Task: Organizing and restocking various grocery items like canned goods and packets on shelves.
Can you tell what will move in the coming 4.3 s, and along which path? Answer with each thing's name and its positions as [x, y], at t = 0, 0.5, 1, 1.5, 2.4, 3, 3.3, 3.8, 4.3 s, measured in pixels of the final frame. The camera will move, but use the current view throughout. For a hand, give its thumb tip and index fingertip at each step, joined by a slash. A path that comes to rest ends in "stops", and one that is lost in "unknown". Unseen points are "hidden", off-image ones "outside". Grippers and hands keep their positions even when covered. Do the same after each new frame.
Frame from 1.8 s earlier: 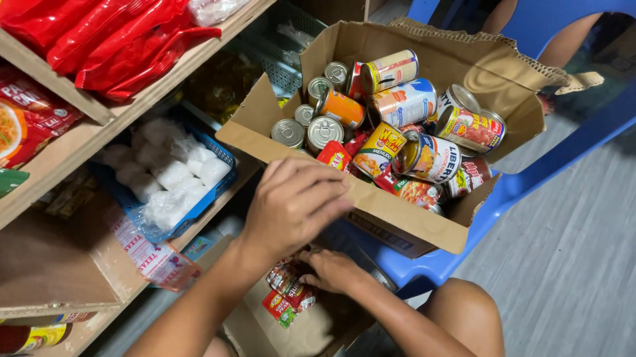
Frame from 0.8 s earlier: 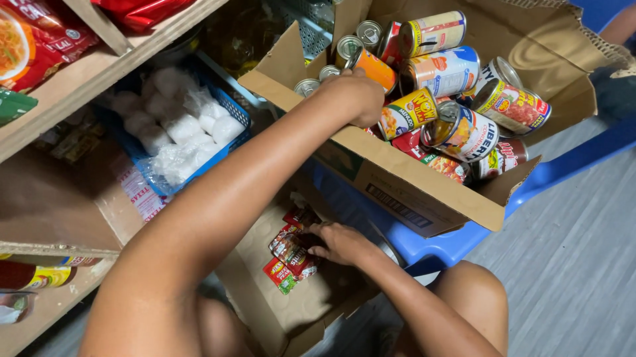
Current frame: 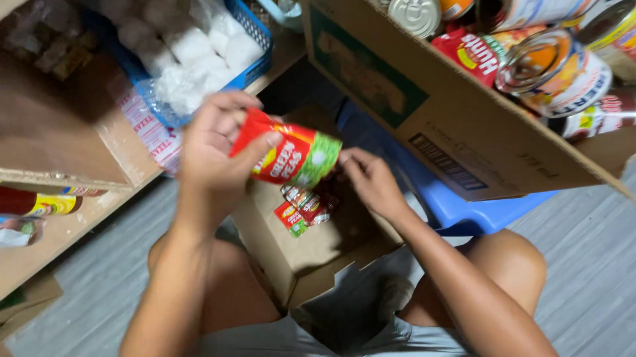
red green peas pouch: [288, 152] [318, 183] hidden hidden hidden hidden hidden hidden hidden
red Hunt's pork and beans pouch: [479, 54] [479, 54] [479, 54] [479, 54] [494, 86] outside [327, 180] [339, 181] [341, 190]
left hand: [275, 136]/[254, 105] [318, 166]/[315, 155] [365, 138]/[360, 112] [544, 84]/[543, 58] [490, 96]/[486, 60] outside [317, 167]/[313, 168] [317, 175]/[304, 153] [375, 128]/[366, 105]
right hand: [343, 160]/[334, 161] [337, 188]/[332, 174] [335, 196]/[335, 178] [340, 194]/[337, 175] [344, 196]/[341, 180] [340, 185]/[338, 173] [379, 146]/[345, 158] [350, 184]/[348, 176] [349, 177]/[351, 164]

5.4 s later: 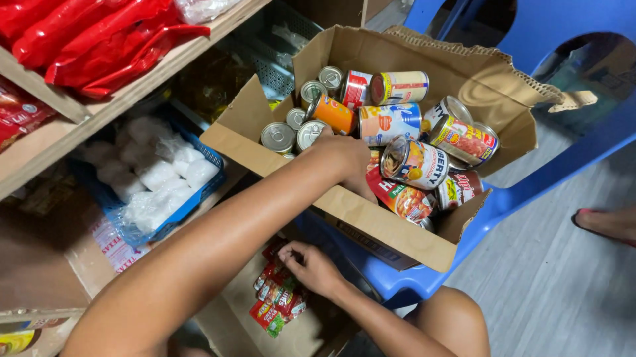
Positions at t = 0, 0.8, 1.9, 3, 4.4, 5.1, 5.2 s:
red Hunt's pork and beans pouch: [399, 195] [407, 200] [260, 274] [275, 283] [284, 298] stops
red Hunt's pork and beans pouch: [336, 173] [336, 173] [336, 173] [336, 173] hidden [358, 155] [359, 148]
left hand: [369, 209]/[350, 172] [377, 174]/[383, 165] [251, 267]/[245, 258] [270, 275]/[270, 268] [369, 198]/[375, 172] [341, 140]/[344, 135] [327, 133]/[332, 125]
right hand: [283, 258]/[282, 256] [282, 261]/[281, 261] [279, 285]/[272, 272] [286, 291]/[289, 278] [285, 283]/[282, 275] [287, 277]/[283, 273] [285, 271]/[284, 272]

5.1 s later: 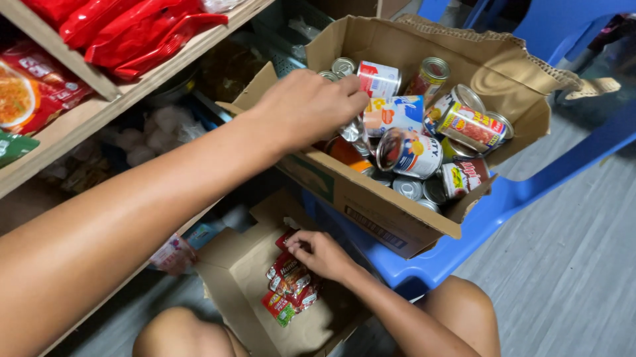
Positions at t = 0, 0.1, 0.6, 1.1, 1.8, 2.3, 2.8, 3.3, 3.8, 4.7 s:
red Hunt's pork and beans pouch: [353, 127] [352, 119] [290, 236] [292, 252] [301, 257] hidden hidden hidden [264, 279] [264, 279]
left hand: [338, 111]/[341, 105] [320, 104]/[325, 94] [248, 263]/[240, 255] [284, 271]/[278, 252] [278, 246]/[261, 237] [287, 249]/[264, 224] [354, 218]/[363, 183] [357, 211]/[356, 180] [362, 204]/[358, 168] unknown
right hand: [294, 251]/[290, 247] [292, 246]/[292, 246] [329, 217]/[292, 222] [291, 255]/[287, 241] [300, 257]/[300, 237] [306, 266]/[311, 249] [306, 242]/[303, 229] [461, 302]/[462, 296] [507, 182]/[506, 175] unknown

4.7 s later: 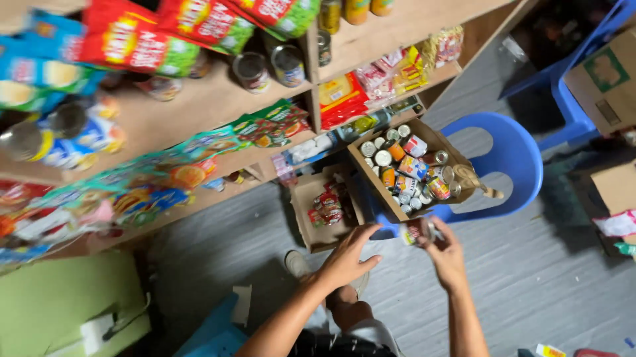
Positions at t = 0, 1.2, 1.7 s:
left hand: [379, 254]/[378, 221] [253, 65]/[247, 59] [247, 70]/[241, 67]
right hand: [422, 236]/[433, 217] [305, 183]/[310, 161] [313, 180]/[316, 163]

